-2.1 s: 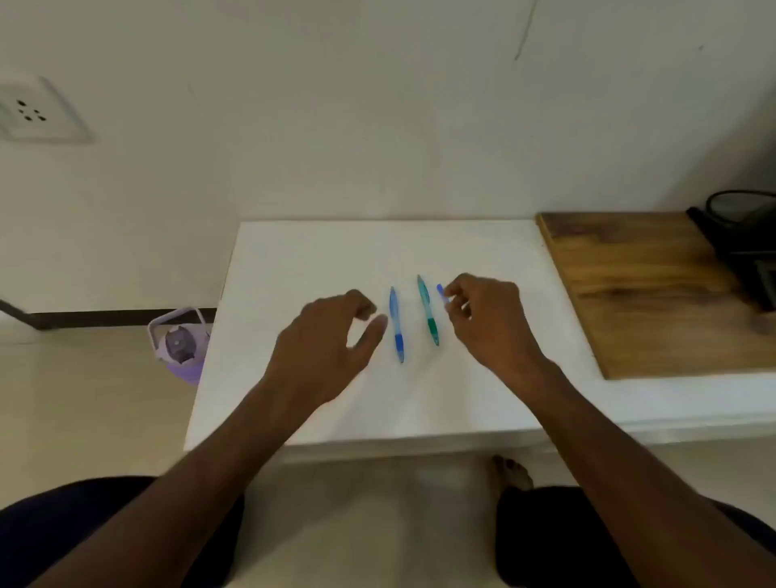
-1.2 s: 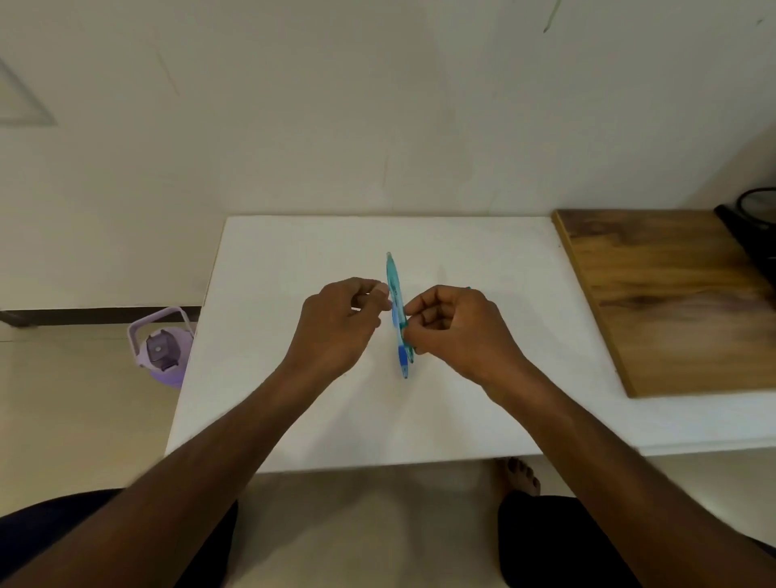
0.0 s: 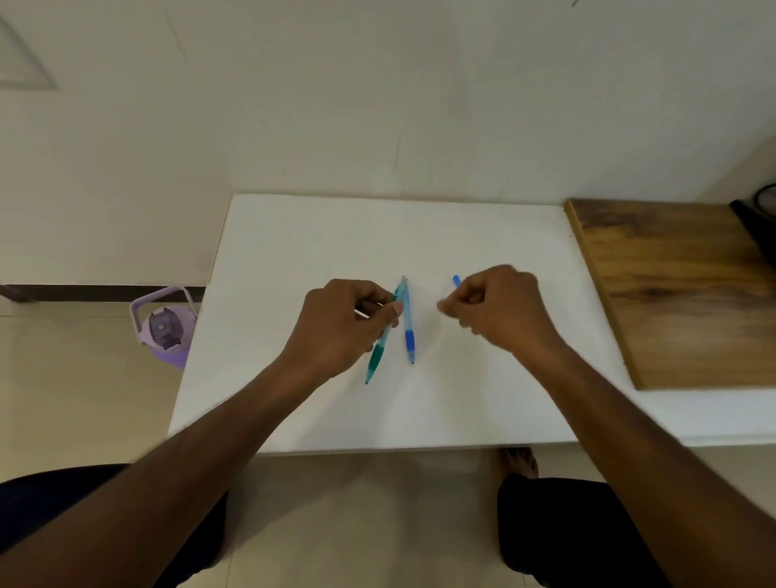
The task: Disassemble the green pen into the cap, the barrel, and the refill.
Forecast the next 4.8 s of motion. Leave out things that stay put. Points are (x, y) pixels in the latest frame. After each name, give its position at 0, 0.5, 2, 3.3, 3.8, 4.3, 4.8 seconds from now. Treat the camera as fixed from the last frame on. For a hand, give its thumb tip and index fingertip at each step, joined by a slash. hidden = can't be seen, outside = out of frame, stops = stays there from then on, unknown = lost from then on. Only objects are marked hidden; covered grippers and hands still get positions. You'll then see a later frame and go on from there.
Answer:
green mechanical pencil: (386, 332) (389, 341) (385, 364) stops
green lead refill case: hidden hidden (483, 290) (416, 309) (418, 301) (406, 293) (387, 292)
dark green lead case cap: hidden hidden (479, 279) (408, 295) (415, 299) (342, 347) (345, 355)
translucent green pencil cap: (431, 316) (438, 339) stops
small grey pencil eraser: (403, 282) (410, 292) (451, 338) stops
left hand: (399, 301)/(396, 305) (406, 312)/(398, 309) (390, 334)/(375, 332) (399, 281)/(402, 277) (410, 294)/(408, 289) (338, 336)/(336, 332) (309, 254)/(358, 281)
right hand: (438, 300)/(450, 307) (429, 287)/(432, 302) (470, 295)/(487, 305) (417, 302)/(412, 330) (417, 293)/(421, 324) (409, 293)/(382, 310) (396, 296)/(388, 293)

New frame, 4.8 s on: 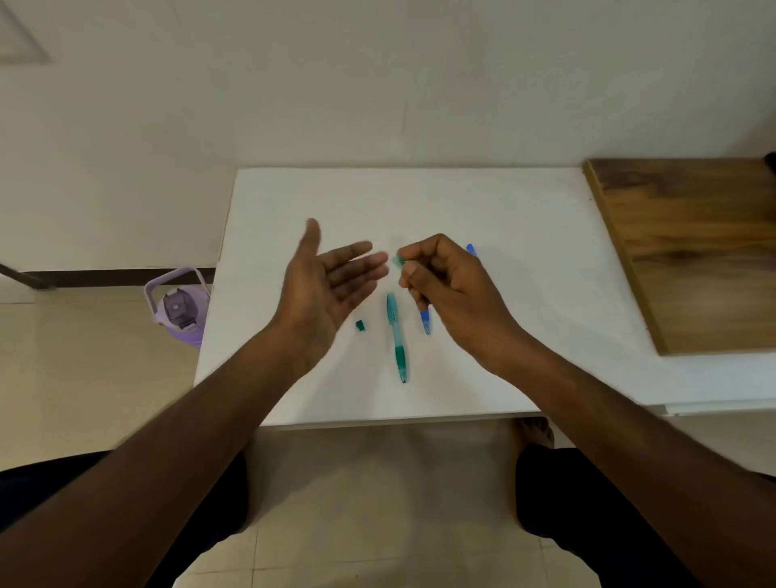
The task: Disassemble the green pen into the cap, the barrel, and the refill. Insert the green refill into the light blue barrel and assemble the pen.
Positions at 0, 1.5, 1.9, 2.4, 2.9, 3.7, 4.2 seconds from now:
green lead refill case: (403, 261) (436, 261) (452, 244) (440, 250) (413, 257) (496, 311) (493, 323)
thin pencil lead: hidden hidden (409, 239) (405, 240) (399, 251) (390, 267) (422, 306)
left hand: (321, 223)/(372, 251) (337, 218)/(387, 227) (398, 241)/(415, 252) (393, 236)/(390, 236) (396, 235)/(392, 238) (381, 234)/(372, 241) (422, 276)/(407, 282)
right hand: (412, 264)/(404, 262) (403, 260)/(406, 248) (421, 243)/(424, 226) (414, 241)/(421, 221) (405, 259)/(409, 249) (480, 302)/(492, 294) (458, 277)/(465, 280)

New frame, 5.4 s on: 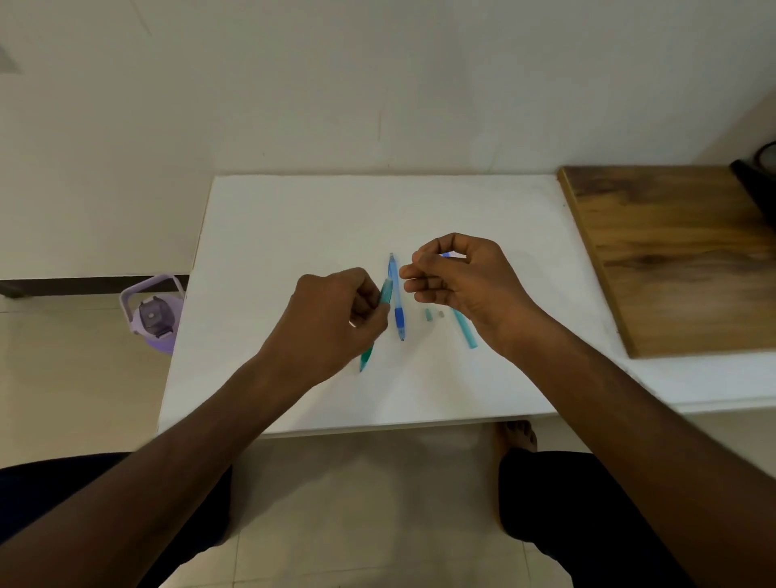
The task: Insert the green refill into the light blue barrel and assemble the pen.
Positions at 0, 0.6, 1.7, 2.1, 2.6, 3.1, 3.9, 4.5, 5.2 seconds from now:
green mechanical pencil: (375, 325) (367, 298) (371, 297) (369, 302) (334, 290) (337, 286) (353, 283) (349, 284) (348, 280)
small grey pencil eraser: (441, 314) (441, 314) (441, 314) (441, 314) (441, 314) (441, 314) (380, 252) stops
left hand: (388, 308)/(374, 307) (379, 297)/(368, 288) (383, 294)/(371, 283) (382, 294)/(370, 283) (345, 270)/(329, 221) (345, 260)/(330, 219) (361, 275)/(367, 254) stops
right hand: (418, 254)/(418, 260) (403, 247)/(403, 251) (404, 250)/(404, 251) (391, 262)/(390, 259) (380, 249)/(380, 239) (443, 299)/(448, 297) (391, 249)/(389, 241) (388, 244)/(384, 243) (394, 252)/(387, 255)

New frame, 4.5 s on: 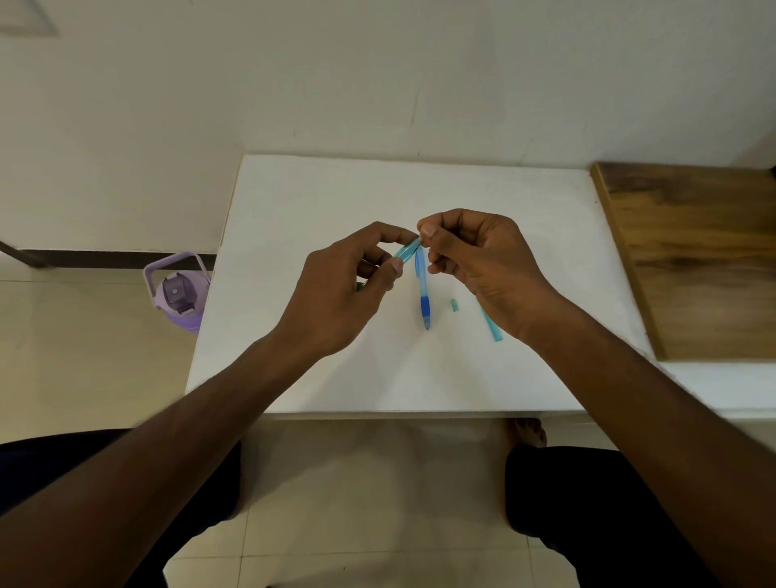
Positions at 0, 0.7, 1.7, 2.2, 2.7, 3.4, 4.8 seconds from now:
green mechanical pencil: (387, 267) (385, 263) (379, 274) (392, 289) (391, 297) (391, 296) (401, 305)
green lead refill case: (491, 324) (491, 324) (491, 324) (491, 324) (491, 324) (491, 324) (431, 299)
translucent green pencil cap: (455, 306) (455, 306) (432, 257) (419, 230) (417, 248) (379, 249) (400, 262)
small grey pencil eraser: (421, 238) (420, 239) (384, 220) (416, 240) hidden hidden hidden
left hand: (398, 258)/(408, 237) (396, 255)/(408, 235) (383, 243)/(381, 230) (407, 266)/(406, 258) (409, 271)/(406, 266) (394, 268)/(378, 267) (378, 294)/(370, 285)
right hand: (426, 228)/(421, 228) (430, 237)/(423, 241) (448, 298)/(451, 291) (429, 223)/(421, 217) (422, 238)/(417, 234) (458, 261)/(475, 269) (421, 280)/(420, 282)

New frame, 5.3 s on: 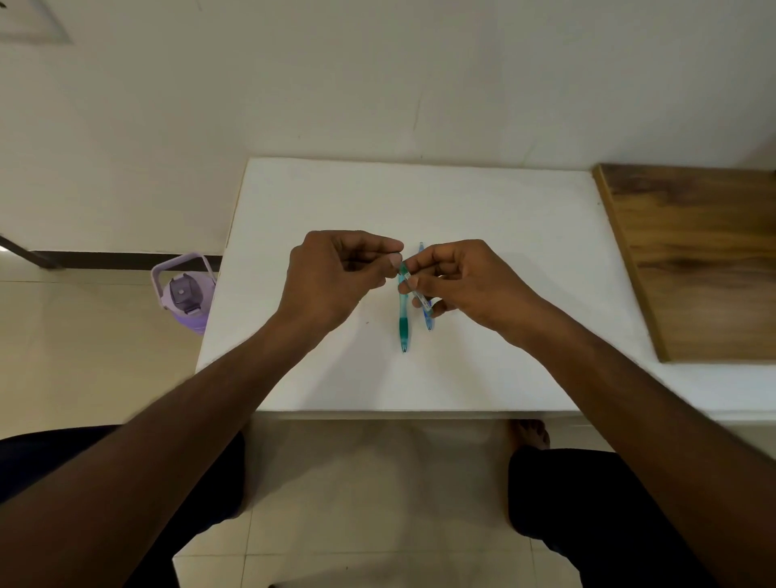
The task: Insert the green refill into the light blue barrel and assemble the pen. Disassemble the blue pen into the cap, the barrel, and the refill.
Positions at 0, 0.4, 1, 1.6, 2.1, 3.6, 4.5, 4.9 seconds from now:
blue mechanical pencil: (426, 293) (426, 293) (426, 293) (426, 293) (428, 286) (389, 303) (404, 313) (396, 327)
green lead refill case: (416, 295) (418, 287) (395, 273) (371, 312) (367, 321) stops
dark green lead case cap: (401, 265) (401, 266) (385, 250) (367, 291) hidden hidden hidden hidden
translucent blue pencil cap: (421, 245) (421, 245) (421, 245) (421, 245) (417, 245) hidden (453, 301) (453, 301)
small grey pencil eraser: hidden hidden hidden hidden hidden (410, 255) (418, 264) (428, 282)
left hand: (394, 258)/(395, 246) (395, 260)/(393, 250) (390, 255)/(381, 241) (369, 293)/(360, 287) (389, 269)/(376, 273) (406, 276)/(402, 276) (415, 286)/(409, 284) (413, 298)/(405, 295)
right hand: (413, 280)/(404, 273) (413, 281)/(408, 273) (416, 267)/(431, 258) (452, 283)/(463, 277) (411, 295)/(435, 282) (444, 242)/(442, 242) (421, 263)/(419, 265) (443, 242)/(447, 246)

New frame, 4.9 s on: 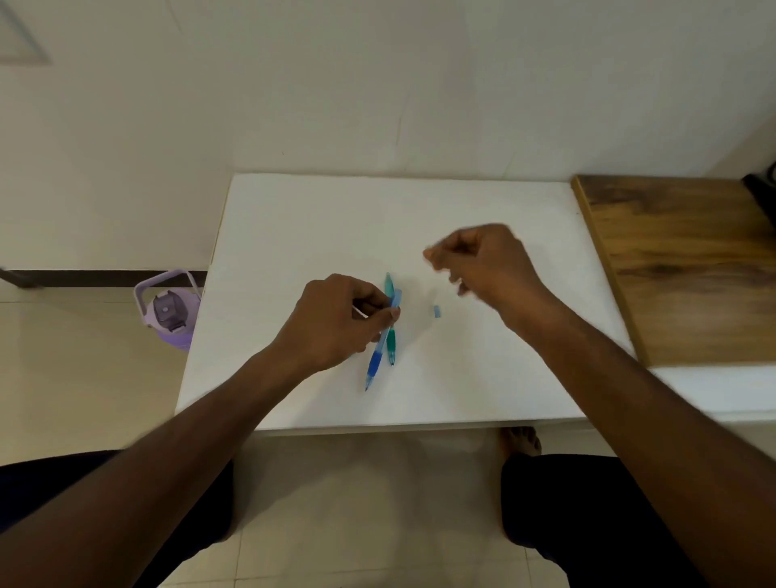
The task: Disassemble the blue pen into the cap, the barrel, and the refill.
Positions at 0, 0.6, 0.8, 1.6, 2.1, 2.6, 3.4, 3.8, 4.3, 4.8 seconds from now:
blue mechanical pencil: (382, 339) (379, 344) (378, 354) (372, 377) stops
blue lead refill case: (466, 261) (466, 261) (468, 273) (388, 298) (401, 303) (392, 298) (355, 284) (365, 285) (374, 264) (396, 244)
small grey pencil eraser: (412, 294) (426, 319) stops
left hand: (398, 309)/(390, 306) (389, 315)/(378, 299) (386, 327)/(374, 308) (379, 270)/(382, 275) (369, 250)/(359, 260) (344, 313)/(325, 310) (277, 222)/(381, 207) (277, 223)/(377, 207) (305, 225)/(373, 232) (370, 244)/(382, 240)
right hand: (426, 253)/(430, 257) (464, 254)/(472, 253) (461, 281)/(471, 250) (384, 303)/(388, 297) (382, 289)/(392, 295) (387, 279)/(394, 288) (362, 291)/(365, 277) (368, 289)/(372, 275) (378, 267)/(381, 256) (400, 244)/(403, 233)

